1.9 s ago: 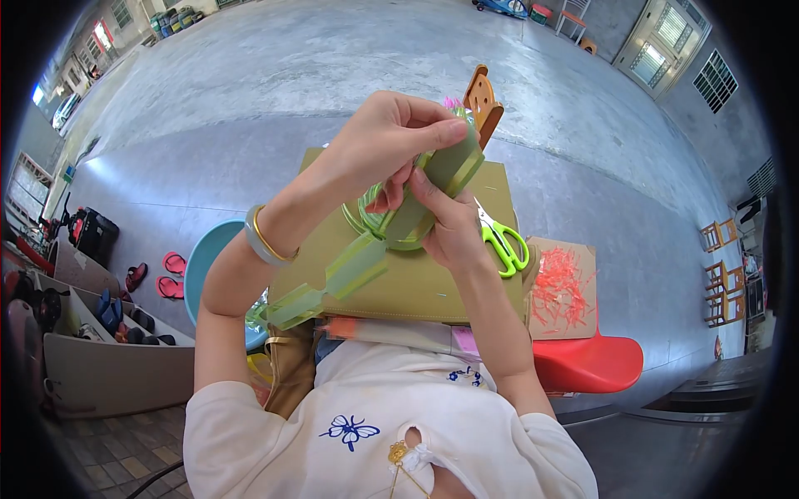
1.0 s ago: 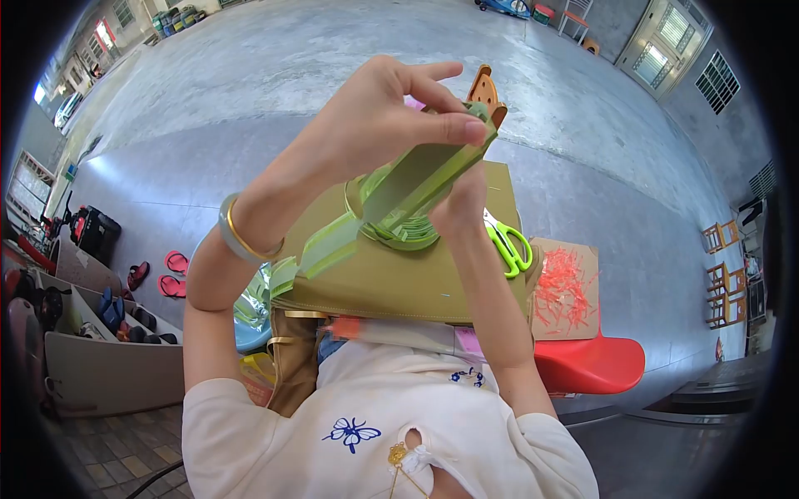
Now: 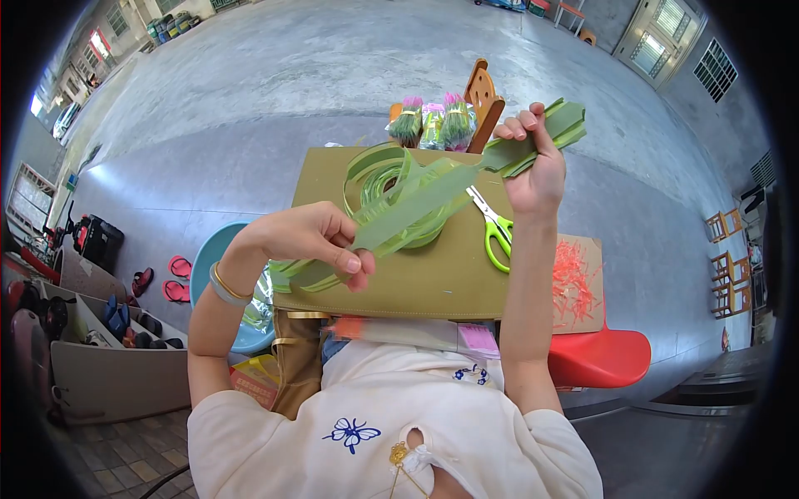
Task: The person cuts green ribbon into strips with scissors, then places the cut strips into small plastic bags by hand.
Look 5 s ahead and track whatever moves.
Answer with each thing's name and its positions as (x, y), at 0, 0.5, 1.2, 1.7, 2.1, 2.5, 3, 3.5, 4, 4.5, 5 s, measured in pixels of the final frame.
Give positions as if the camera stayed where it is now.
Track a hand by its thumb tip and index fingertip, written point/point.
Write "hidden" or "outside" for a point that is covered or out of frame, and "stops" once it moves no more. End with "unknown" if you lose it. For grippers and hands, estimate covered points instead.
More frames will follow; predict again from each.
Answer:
green ribbon strip: (468, 172) (468, 167) (452, 168) (494, 187) (464, 166) (435, 211) (432, 212) (438, 233) (439, 231) (413, 205) (419, 246)
left hand: (363, 264)/(366, 266) (442, 208)/(453, 197) (424, 107)/(445, 105) (370, 279)/(378, 277) (429, 252)/(447, 231) (444, 140)/(451, 130) (427, 159)/(411, 163) (418, 162)/(436, 154) (421, 181)/(430, 167) (420, 187)/(416, 160) (406, 209)/(433, 175)
right hand: (542, 117)/(539, 111) (507, 116)/(473, 108) (458, 123)/(438, 110) (543, 136)/(539, 123) (454, 160)/(435, 155) (490, 163)/(406, 173) (417, 218)/(394, 211) (442, 217)/(396, 232) (426, 221)/(397, 228) (419, 225)/(429, 182) (414, 249)/(399, 259)

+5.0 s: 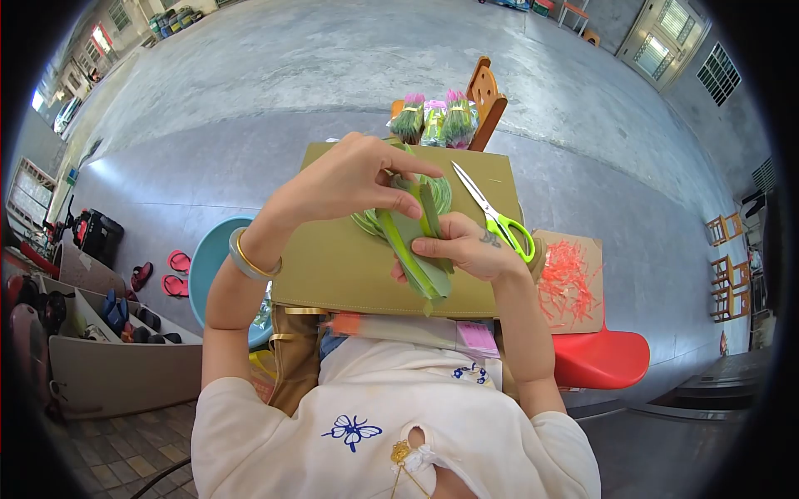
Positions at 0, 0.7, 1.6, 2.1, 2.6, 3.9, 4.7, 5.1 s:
green ribbon strip: (418, 243) (459, 197) (471, 183) (473, 182) (416, 205) (494, 209) (429, 205) (410, 200)
small clear plastic bag: hidden hidden hidden hidden hidden (399, 186) (388, 162) (366, 144)
left hand: (406, 206)/(434, 171) (403, 222)/(423, 207) (426, 229)/(416, 206) (434, 229)/(417, 177) (391, 198)/(397, 195) (359, 160)/(344, 175) (369, 178)/(377, 153) (382, 183)/(387, 147)
right hand: (413, 246)/(398, 256) (473, 183)/(441, 173) (467, 182)/(441, 173) (466, 182)/(441, 171) (426, 219)/(417, 227) (491, 212)/(460, 211) (427, 197)/(416, 213) (410, 198)/(395, 214)

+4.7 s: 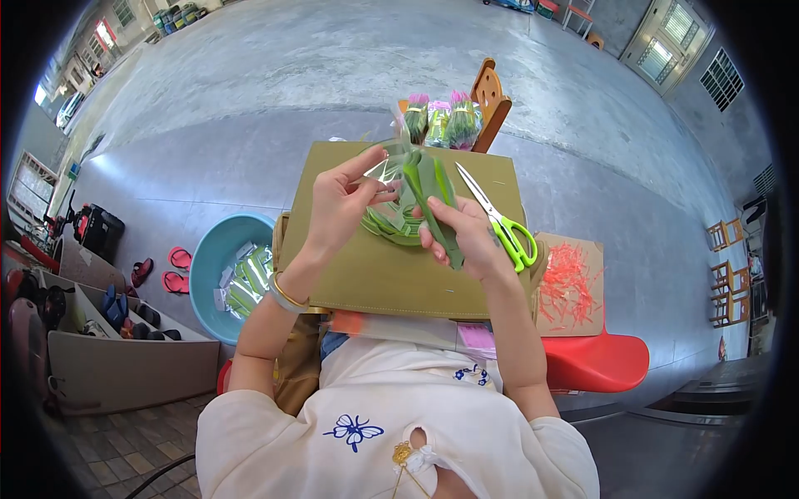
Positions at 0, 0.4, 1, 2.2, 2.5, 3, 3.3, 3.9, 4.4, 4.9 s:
green ribbon strip: (434, 206) (415, 200) (416, 197) (397, 186) (380, 185) (382, 188) (382, 186) (381, 188) (395, 198) (403, 212)
small clear plastic bag: (393, 162) (372, 143) (394, 150) (395, 180) (378, 181) (380, 184) (382, 186) (381, 186) (396, 202) (403, 207)
left hand: (374, 178)/(383, 153) (387, 183)/(394, 147) (389, 210)/(419, 200) (412, 240)/(424, 193) (405, 238)/(404, 190) (398, 239)/(383, 200) (400, 237)/(381, 200) (376, 244)/(383, 211) (395, 247)/(399, 240) (393, 256)/(389, 256)
right hand: (432, 198)/(421, 214) (415, 198)/(400, 214) (411, 205)/(401, 215) (415, 237)/(421, 211) (397, 235)/(405, 208) (411, 246)/(419, 241) (547, 218)/(552, 220) (555, 297)/(558, 296) (444, 246)/(448, 223) (424, 255)/(426, 257)

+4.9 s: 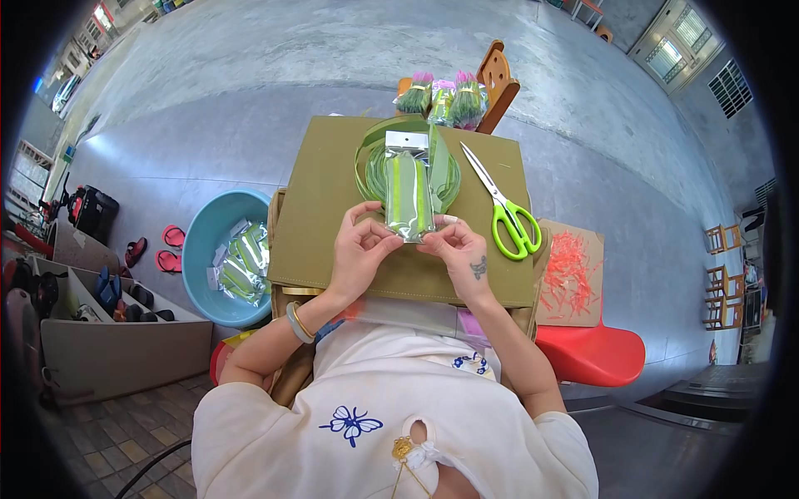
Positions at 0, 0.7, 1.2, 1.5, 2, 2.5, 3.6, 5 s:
green ribbon strip: (407, 191) (407, 196) (392, 198) (208, 188) hidden hidden hidden hidden
small clear plastic bag: (407, 186) (408, 186) (391, 191) (203, 185) hidden hidden hidden hidden
green ribbon strip: hidden hidden hidden hidden hidden hidden (287, 252) (360, 173)
green-handled scissors: (503, 206) (503, 206) (503, 206) (503, 206) (498, 195) (499, 201) (501, 205) (479, 239)
left hand: (395, 237)/(390, 237) (393, 237)/(390, 242) (393, 230)/(399, 230) (224, 207)/(224, 196) (319, 199)/(303, 150) (363, 203)/(370, 149) (309, 216)/(300, 191) (401, 134)/(400, 143)
right hand: (428, 237)/(430, 238) (425, 223)/(422, 231) (420, 221)/(412, 232) (464, 210)/(451, 222) (494, 192)/(494, 189) (513, 211)/(515, 204) (522, 215)/(528, 205) (518, 270)/(468, 277)

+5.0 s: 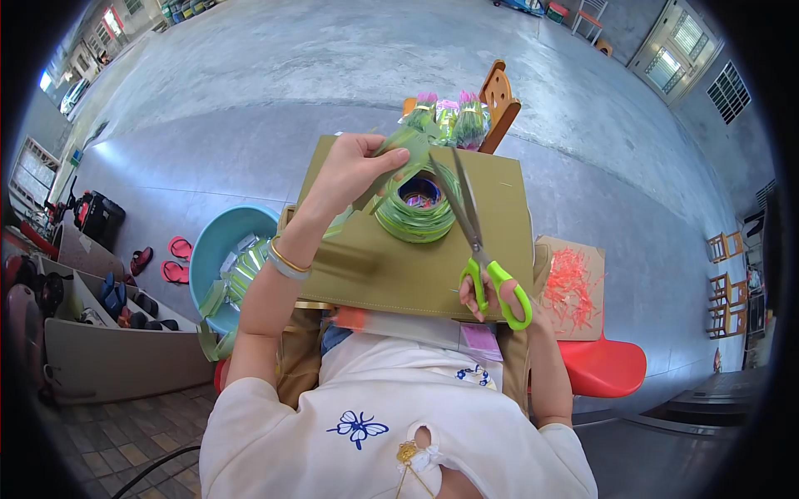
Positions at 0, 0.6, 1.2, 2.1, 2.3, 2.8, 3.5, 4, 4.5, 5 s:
green ribbon strip: (368, 193) (382, 221) (381, 221) (370, 199) (375, 201) (375, 209) (375, 210) (374, 210) (157, 230) (466, 174)
green-handled scissors: (481, 256) (450, 254) (453, 254) (455, 248) (464, 252) (446, 256) (446, 254) (472, 235) (505, 229) (512, 237)
left hand: (407, 157)/(407, 165) (402, 200)/(401, 210) (401, 200)/(400, 209) (388, 171)/(388, 178) (393, 177)/(393, 183) (397, 187)/(395, 192) (401, 186)/(398, 193) (399, 184)/(396, 196) (109, 143)/(126, 132) (467, 211)/(479, 175)
right hand: (517, 285)/(470, 292) (469, 281)/(439, 294) (452, 281)/(464, 303) (458, 284)/(445, 278) (467, 281)/(450, 285) (457, 293)/(438, 295) (447, 290)/(445, 301) (456, 262)/(456, 277) (504, 240)/(517, 226) (545, 118)/(539, 122)

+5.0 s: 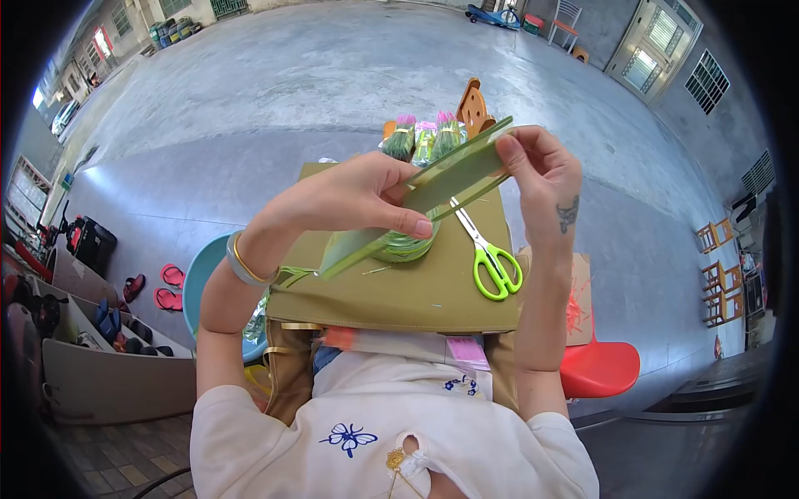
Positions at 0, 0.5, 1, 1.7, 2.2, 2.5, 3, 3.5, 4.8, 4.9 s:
green ribbon strip: (431, 193) (391, 228) (411, 191) (391, 214) (420, 189) (459, 189) (396, 190) (467, 200) (418, 236) (417, 236)
left hand: (432, 227)/(445, 193) (441, 192)/(448, 181) (405, 141)/(420, 135) (402, 189)/(402, 181) (407, 180)/(421, 195) (329, 263)/(338, 264) (448, 127)/(439, 129) (363, 285)/(373, 283) (405, 191)/(414, 174) (408, 188)/(419, 175)
right hand: (501, 134)/(497, 138) (441, 171)/(427, 171) (447, 141)/(413, 136) (466, 138)/(422, 137) (467, 128)/(454, 123) (536, 139)/(527, 131) (448, 137)/(387, 135) (517, 143)/(511, 131) (398, 240)/(378, 227) (401, 237)/(377, 226)

